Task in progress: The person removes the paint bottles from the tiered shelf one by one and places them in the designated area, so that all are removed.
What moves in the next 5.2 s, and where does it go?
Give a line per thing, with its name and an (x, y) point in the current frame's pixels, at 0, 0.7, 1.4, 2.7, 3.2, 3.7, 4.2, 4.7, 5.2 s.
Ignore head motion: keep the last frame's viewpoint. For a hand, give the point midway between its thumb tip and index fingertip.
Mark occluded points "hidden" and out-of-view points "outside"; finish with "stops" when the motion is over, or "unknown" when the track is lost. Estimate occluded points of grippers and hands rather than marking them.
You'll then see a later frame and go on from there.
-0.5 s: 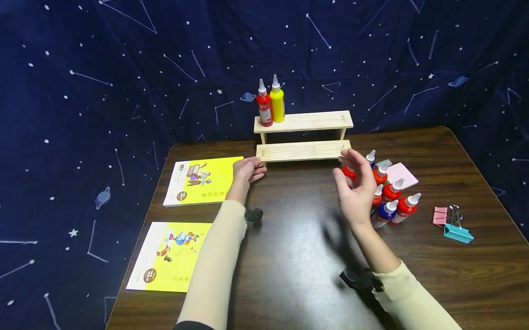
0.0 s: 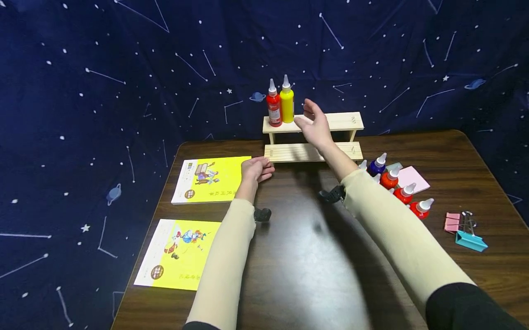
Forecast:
yellow paint bottle: (287, 104) (288, 107) (315, 156) (348, 186) stops
red paint bottle: (274, 107) (274, 107) (274, 107) (274, 107) (274, 107) (274, 107) (275, 109) (279, 118) (316, 186)
right hand: (290, 110) (278, 97) (305, 148) (325, 160) (272, 117) (264, 99) (265, 105) (270, 113) (307, 183)

